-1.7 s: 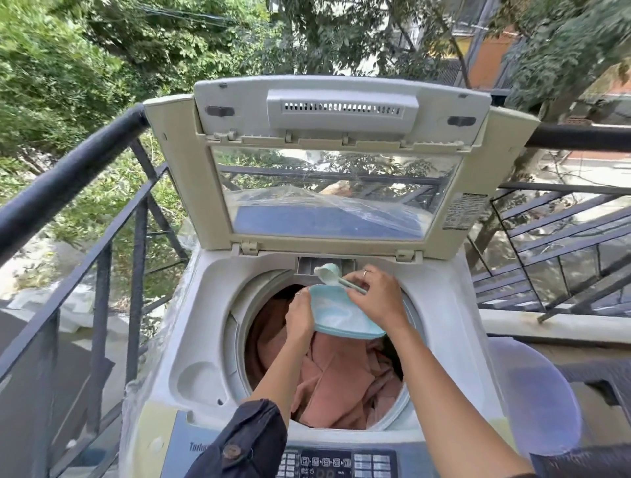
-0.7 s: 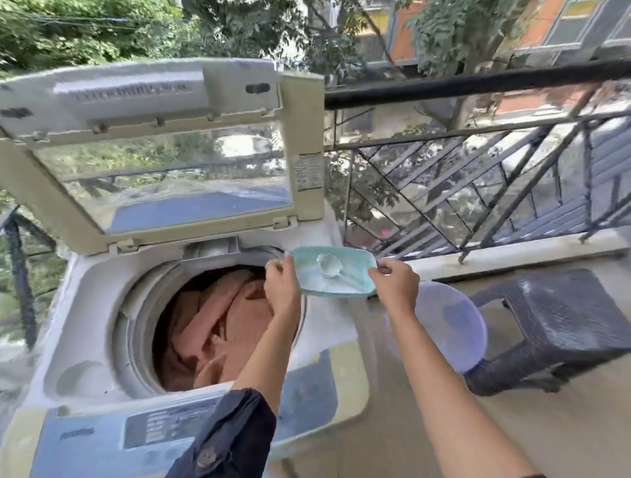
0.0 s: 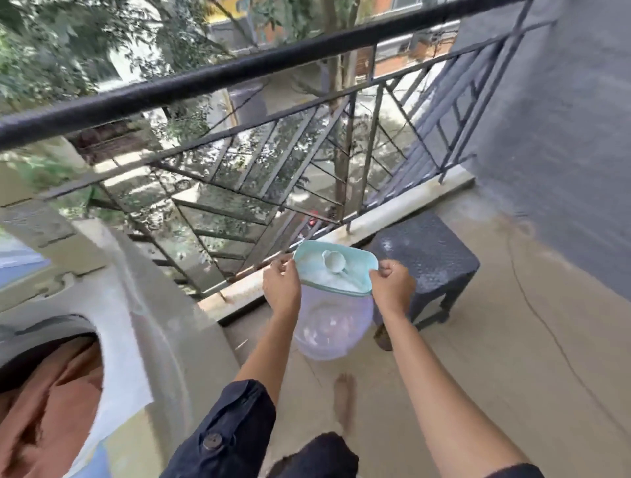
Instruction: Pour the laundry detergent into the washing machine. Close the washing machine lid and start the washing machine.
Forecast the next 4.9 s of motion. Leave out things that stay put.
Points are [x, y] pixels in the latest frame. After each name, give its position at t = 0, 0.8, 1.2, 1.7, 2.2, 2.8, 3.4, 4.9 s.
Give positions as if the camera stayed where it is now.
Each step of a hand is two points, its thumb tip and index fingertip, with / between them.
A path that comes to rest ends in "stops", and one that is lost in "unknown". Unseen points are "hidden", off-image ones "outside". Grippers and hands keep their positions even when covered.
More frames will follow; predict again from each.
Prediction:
light blue detergent tub: [335, 268] [416, 238] [407, 256] [409, 250] [404, 252] [404, 252] [404, 252] hidden
left hand: [289, 261]/[294, 259] [397, 228]/[399, 226] [387, 246]/[389, 246] [390, 237]/[389, 230] [396, 212]/[397, 205] [373, 196]/[375, 203] [199, 281]/[215, 274] outside
right hand: [373, 273]/[373, 268] [437, 253]/[440, 254] [424, 272]/[427, 272] [425, 258]/[435, 261] [429, 226]/[435, 227] [415, 205]/[412, 211] [255, 250]/[260, 268] outside

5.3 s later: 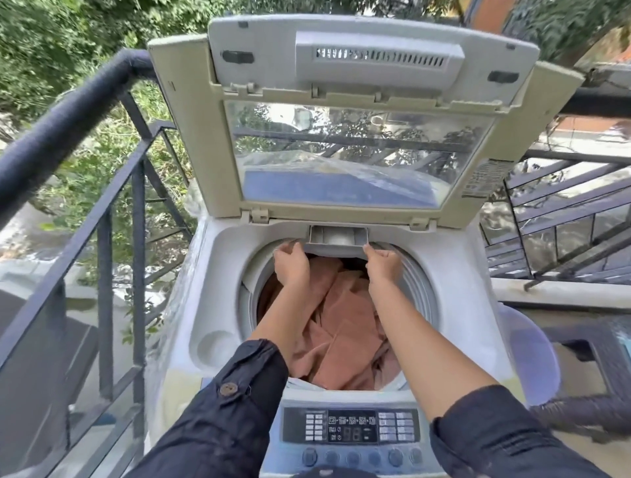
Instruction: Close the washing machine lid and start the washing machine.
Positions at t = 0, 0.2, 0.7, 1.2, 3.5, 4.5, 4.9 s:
washing machine lid with window: [353, 133] [353, 133] [353, 133] [353, 133] [359, 136] [373, 209] [363, 248]
left hand: [295, 244]/[290, 246] [302, 247]/[300, 251] [303, 240]/[306, 239] [304, 230]/[305, 227] [316, 28]/[296, 92] [247, 194]/[253, 215] unknown
right hand: [364, 244]/[364, 256] [356, 251]/[361, 257] [364, 238]/[360, 236] [361, 235]/[359, 230] [435, 35]/[418, 76] [526, 187]/[455, 214] unknown

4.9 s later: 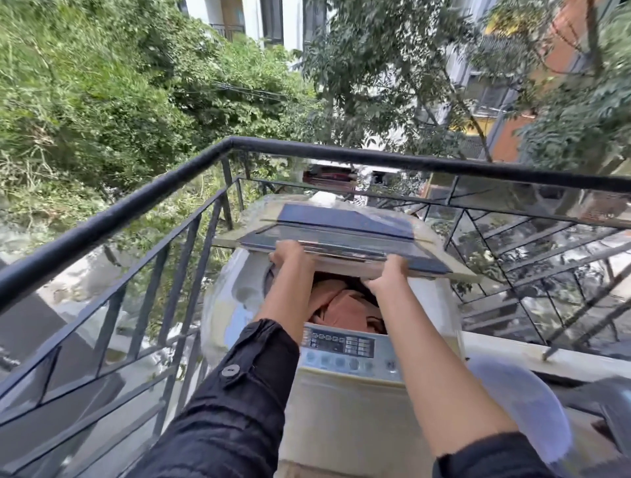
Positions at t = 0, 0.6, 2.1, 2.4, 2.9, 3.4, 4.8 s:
washing machine lid with window: [347, 235] [338, 270] [336, 276] stops

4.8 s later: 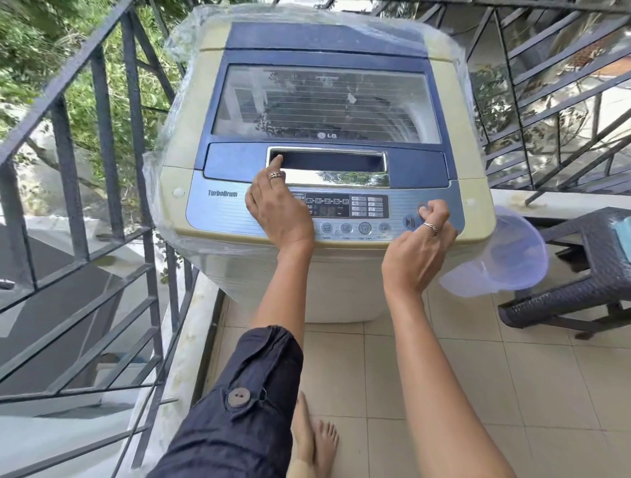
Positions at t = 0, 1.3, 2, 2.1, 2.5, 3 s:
left hand: [284, 202]/[274, 160] [264, 183]/[282, 168] stops
right hand: [422, 242]/[431, 206] [395, 186]/[396, 179] stops

